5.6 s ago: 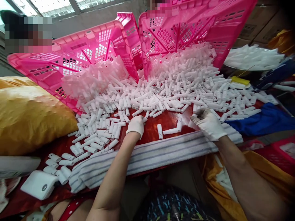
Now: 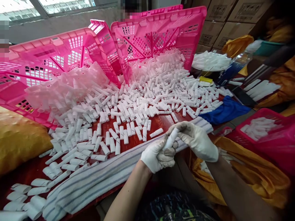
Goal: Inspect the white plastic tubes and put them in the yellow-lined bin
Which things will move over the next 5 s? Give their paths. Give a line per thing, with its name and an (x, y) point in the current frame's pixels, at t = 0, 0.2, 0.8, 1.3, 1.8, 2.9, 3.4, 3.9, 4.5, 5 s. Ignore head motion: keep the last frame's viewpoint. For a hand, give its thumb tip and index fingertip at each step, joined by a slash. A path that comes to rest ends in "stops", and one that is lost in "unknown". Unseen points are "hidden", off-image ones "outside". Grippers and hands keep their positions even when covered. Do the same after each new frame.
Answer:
white plastic tube: (171, 138) (171, 139) (196, 154) hidden hidden hidden hidden hidden hidden hidden
white plastic tube: hidden hidden hidden hidden (157, 128) (157, 133) (195, 152) hidden hidden hidden
white plastic tube: hidden hidden hidden hidden (138, 133) (138, 133) (138, 133) (143, 133) (152, 134) (150, 138)
left hand: (167, 135)/(176, 147) (167, 137)/(174, 147) (180, 147)/(182, 151) (146, 130)/(142, 123) (156, 131)/(155, 132) (159, 137)/(158, 140) (150, 147)/(153, 140) unknown
right hand: (175, 134)/(176, 130) (172, 135)/(176, 129) (192, 144)/(192, 143) (172, 117)/(173, 112) (161, 118)/(168, 116) (163, 126)/(156, 126) (184, 140)/(184, 137) (151, 122)/(151, 118) (156, 120)/(155, 123) (153, 133)/(155, 132)

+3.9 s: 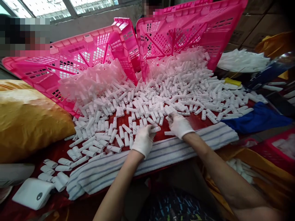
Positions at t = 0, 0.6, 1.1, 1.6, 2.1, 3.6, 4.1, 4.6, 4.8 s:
white plastic tube: (161, 131) (171, 133) (172, 137) hidden hidden hidden hidden hidden hidden
white plastic tube: (169, 133) (169, 133) (173, 133) (175, 132) (155, 132) hidden hidden hidden hidden
white plastic tube: hidden hidden hidden hidden hidden (143, 133) (152, 130) (162, 131) (161, 131)
right hand: (167, 121)/(167, 118) (177, 120)/(174, 122) (173, 132)/(174, 132) (200, 127)/(199, 126) (165, 120)/(166, 115) (162, 120)/(159, 121) (168, 119)/(173, 118) (164, 124)/(166, 124) (167, 121)/(168, 125)

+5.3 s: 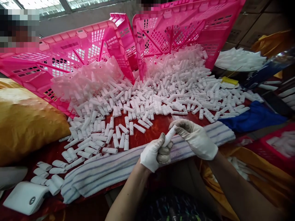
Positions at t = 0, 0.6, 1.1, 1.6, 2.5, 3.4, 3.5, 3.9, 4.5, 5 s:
white plastic tube: (169, 136) (168, 134) (200, 144) hidden hidden hidden hidden hidden hidden hidden
white plastic tube: (140, 128) (140, 128) (140, 128) (147, 130) (164, 134) (225, 157) hidden hidden hidden hidden
white plastic tube: (144, 124) (144, 124) (144, 124) (144, 124) (144, 124) (144, 124) (146, 124) (145, 129) (164, 132) (165, 135)
left hand: (164, 133)/(170, 147) (168, 139)/(166, 136) (156, 137)/(157, 130) (148, 129)/(144, 122) (167, 134)/(167, 140) (160, 133)/(161, 126) (148, 128)/(149, 122) (147, 131)/(147, 129) (162, 137)/(161, 133) (164, 137)/(161, 134)
right hand: (174, 128)/(173, 127) (176, 126)/(177, 125) (195, 133)/(197, 132) unknown

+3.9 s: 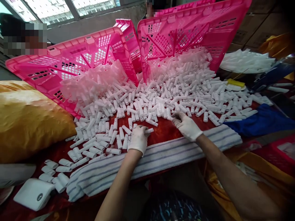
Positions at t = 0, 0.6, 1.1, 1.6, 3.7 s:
white plastic tube: (148, 131) (168, 135) (169, 137) (173, 135) hidden
yellow-lined bin: (249, 183) (249, 183) (249, 183) (249, 183) outside
left hand: (149, 133)/(150, 131) (165, 139)/(164, 135) (167, 139)/(164, 136) (169, 141)/(167, 133) outside/(259, 200)
right hand: (169, 118)/(170, 117) (173, 123)/(168, 122) (171, 126)/(174, 127) (175, 126)/(174, 128) (288, 179)/(264, 169)

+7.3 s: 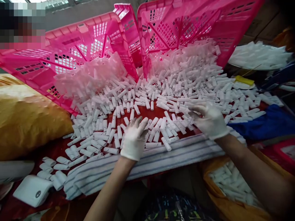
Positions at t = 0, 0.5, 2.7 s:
left hand: (147, 131)/(149, 123) (161, 137)/(162, 135) (158, 128)/(156, 124)
right hand: (188, 115)/(185, 109) (177, 129)/(176, 120) unknown

